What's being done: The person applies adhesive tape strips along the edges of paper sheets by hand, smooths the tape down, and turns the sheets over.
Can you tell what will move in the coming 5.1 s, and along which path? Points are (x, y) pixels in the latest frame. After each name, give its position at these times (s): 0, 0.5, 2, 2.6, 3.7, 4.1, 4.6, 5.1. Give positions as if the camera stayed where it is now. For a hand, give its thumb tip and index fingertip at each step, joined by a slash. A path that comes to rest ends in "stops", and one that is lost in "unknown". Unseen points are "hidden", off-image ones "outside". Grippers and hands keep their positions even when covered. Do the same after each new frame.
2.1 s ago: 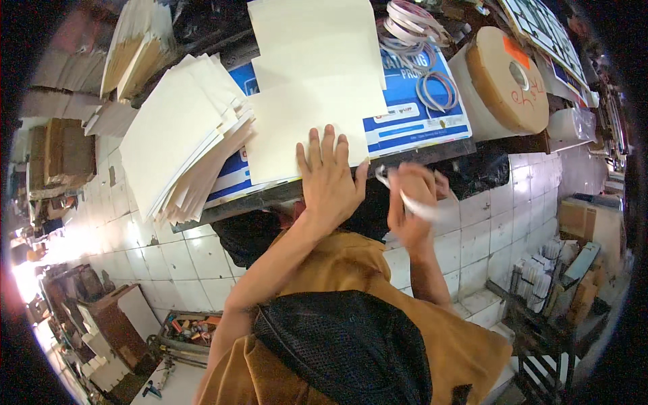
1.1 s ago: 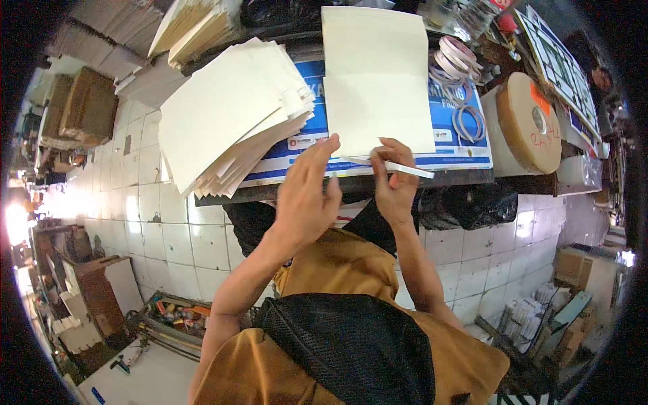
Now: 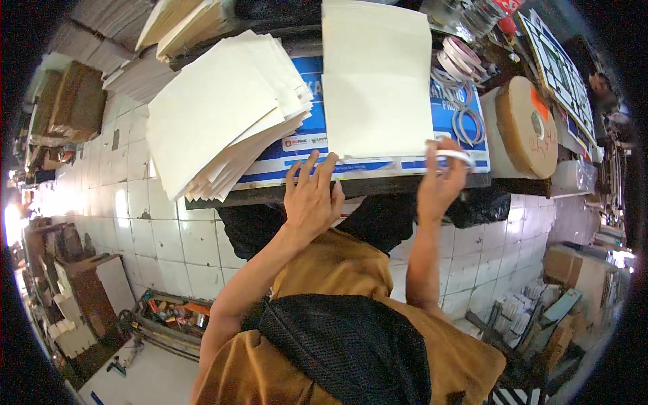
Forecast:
thin, nearly used-up white tape roll: (455, 157) (456, 139) (439, 202) (468, 214) (391, 183) (374, 184) (444, 167) (448, 168)
cream paper sheet: (377, 114) (377, 114) (360, 125) (263, 120) (219, 103) stops
left hand: (335, 185)/(332, 155) (332, 184)/(334, 154) (399, 179)/(395, 148) (291, 145)/(288, 89) (315, 185)/(303, 158) (320, 200)/(308, 172) (331, 202)/(319, 172) (338, 204)/(334, 175)
right hand: (425, 148)/(435, 142) (435, 153)/(443, 148) (413, 188)/(417, 182) (474, 208)/(477, 191) (352, 170)/(363, 149) (337, 172)/(342, 150) (413, 160)/(415, 148) (422, 166)/(426, 157)

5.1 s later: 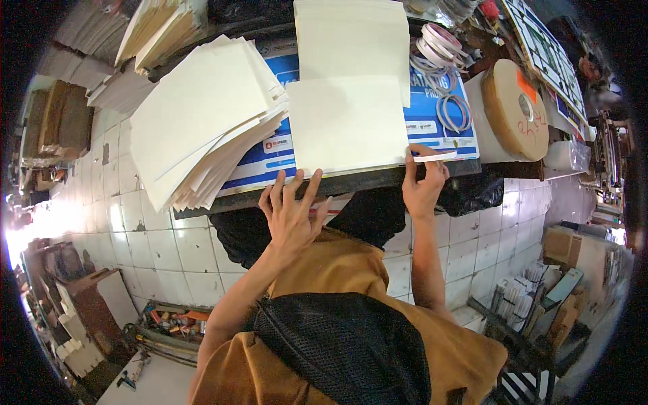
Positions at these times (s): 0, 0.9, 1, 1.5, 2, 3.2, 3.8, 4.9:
thin, nearly used-up white tape roll: (435, 157) (434, 192) (433, 192) (475, 222) (440, 213) (354, 185) (353, 186) (420, 194)
cream paper sheet: (347, 124) (333, 128) (332, 128) (339, 140) (186, 105) (182, 113) stops
left hand: (325, 202)/(318, 173) (368, 181)/(367, 152) (369, 180)/(365, 152) (378, 196)/(374, 167) (206, 138)/(214, 102) (291, 194)/(276, 169) (291, 194)/(277, 170) (312, 205)/(305, 172)
right hand: (408, 157)/(412, 148) (408, 184)/(411, 177) (407, 186)/(411, 178) (463, 201)/(464, 194) (416, 191)/(419, 183) (320, 169)/(318, 158) (319, 171)/(318, 158) (392, 184)/(396, 177)

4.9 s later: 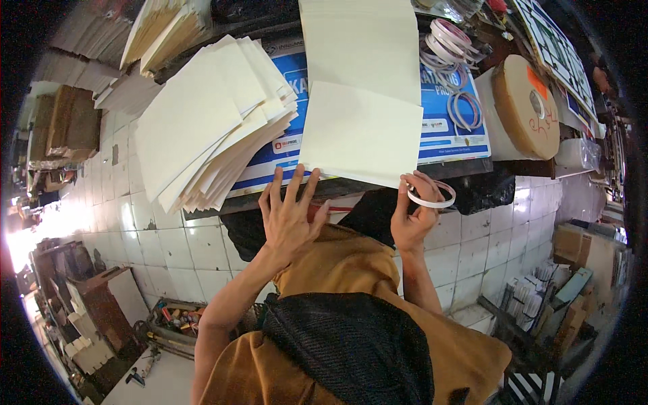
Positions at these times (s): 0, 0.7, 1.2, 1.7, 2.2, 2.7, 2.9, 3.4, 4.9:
thin, nearly used-up white tape roll: (431, 193) (423, 190) (421, 191) (491, 149) (464, 109) (460, 109) (460, 109) (460, 109) hidden
cream paper sheet: (361, 134) (361, 134) (362, 132) (358, 137) (348, 141) stops
left hand: (323, 205)/(316, 172) (321, 205)/(314, 171) (384, 182)/(383, 146) (380, 182)/(373, 150) (348, 196)/(337, 166) (313, 234)/(311, 215) (361, 235)/(368, 211) (459, 182)/(467, 170) (470, 190)/(472, 176)
right hand: (404, 184)/(407, 177) (397, 182)/(400, 172) (392, 189)/(401, 178) (471, 146)/(470, 146) (466, 108)/(471, 98) (530, 213)/(528, 211) (565, 197)/(559, 199) (584, 143)/(581, 147) (539, 135)/(550, 126)

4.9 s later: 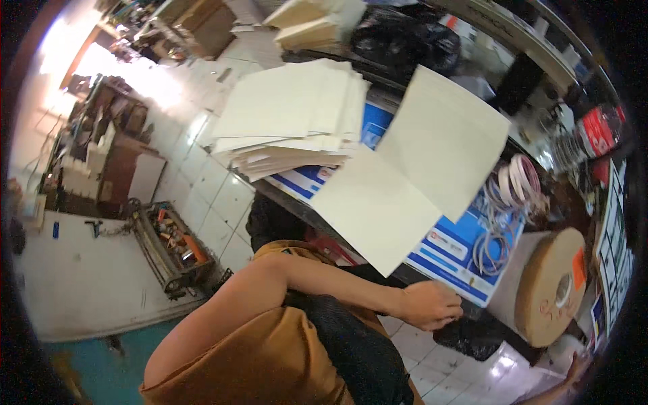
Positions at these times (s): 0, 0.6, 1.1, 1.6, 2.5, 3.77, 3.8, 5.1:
full white tape roll: hidden hidden hidden hidden hidden (368, 311) (360, 306) (302, 248)
left hand: (446, 321)/(457, 312) (447, 320)/(456, 312) (445, 321)/(456, 312) (444, 321)/(455, 314) (434, 320)/(446, 316) (352, 332)/(389, 293) (345, 327)/(380, 290) (302, 255)/(311, 244)
right hand: (549, 319)/(564, 317) (512, 261)/(528, 249) (513, 252)/(527, 240) (516, 254)/(530, 243) (582, 349)/(580, 351) (363, 332)/(370, 318) (354, 328)/(360, 314) unknown

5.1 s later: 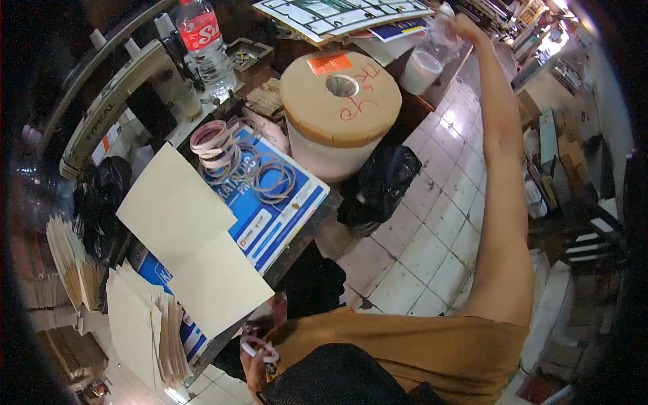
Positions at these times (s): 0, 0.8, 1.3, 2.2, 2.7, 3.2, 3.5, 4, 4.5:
full white tape roll: (259, 348) (261, 357) (258, 359) (257, 370) (253, 343) (261, 358) stops
left hand: (264, 350)/(258, 340) (263, 358)/(245, 342) (259, 359)/(242, 343) (283, 386)/(234, 346) (276, 362)/(228, 343) (262, 365)/(252, 358) (260, 367)/(247, 359) stops
right hand: (445, 21)/(448, 28) (426, 36)/(426, 35) (435, 46)/(442, 42) (472, 27)/(472, 18) (275, 344)/(264, 332) (279, 347)/(259, 345) stops

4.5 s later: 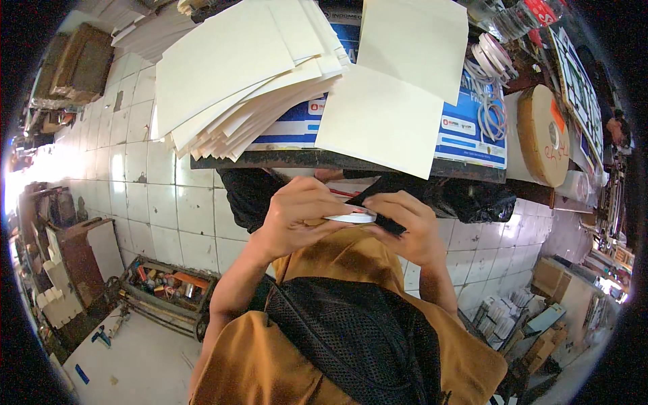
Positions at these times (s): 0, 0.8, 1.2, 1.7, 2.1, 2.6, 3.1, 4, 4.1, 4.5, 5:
full white tape roll: (350, 216) (360, 216) (358, 221) (412, 210) (458, 209) (467, 183) (460, 173) (466, 185) (466, 185) (467, 211) (483, 239)
cream paper sheet: (382, 119) (382, 119) (382, 119) (382, 119) (382, 119) (382, 119) (382, 119) (382, 119) (382, 119) (387, 112) outside
left hand: (339, 225)/(348, 207) (352, 219)/(354, 206) (349, 226)/(353, 215) (379, 210)/(382, 199) (403, 203)/(406, 189) (400, 189)/(403, 148) (398, 191)/(409, 157) (421, 164)/(414, 158) (421, 165)/(413, 153) (420, 165)/(410, 136) (321, 84)/(327, 35)
right hand: (374, 222)/(370, 206) (373, 224)/(372, 213) (373, 232)/(370, 220) (400, 272)/(401, 208) (423, 202)/(432, 189) (433, 164)/(451, 152) (424, 158)/(437, 146) (439, 165)/(447, 154) (439, 165)/(448, 155) (442, 183)/(449, 177) (466, 211)/(475, 212)

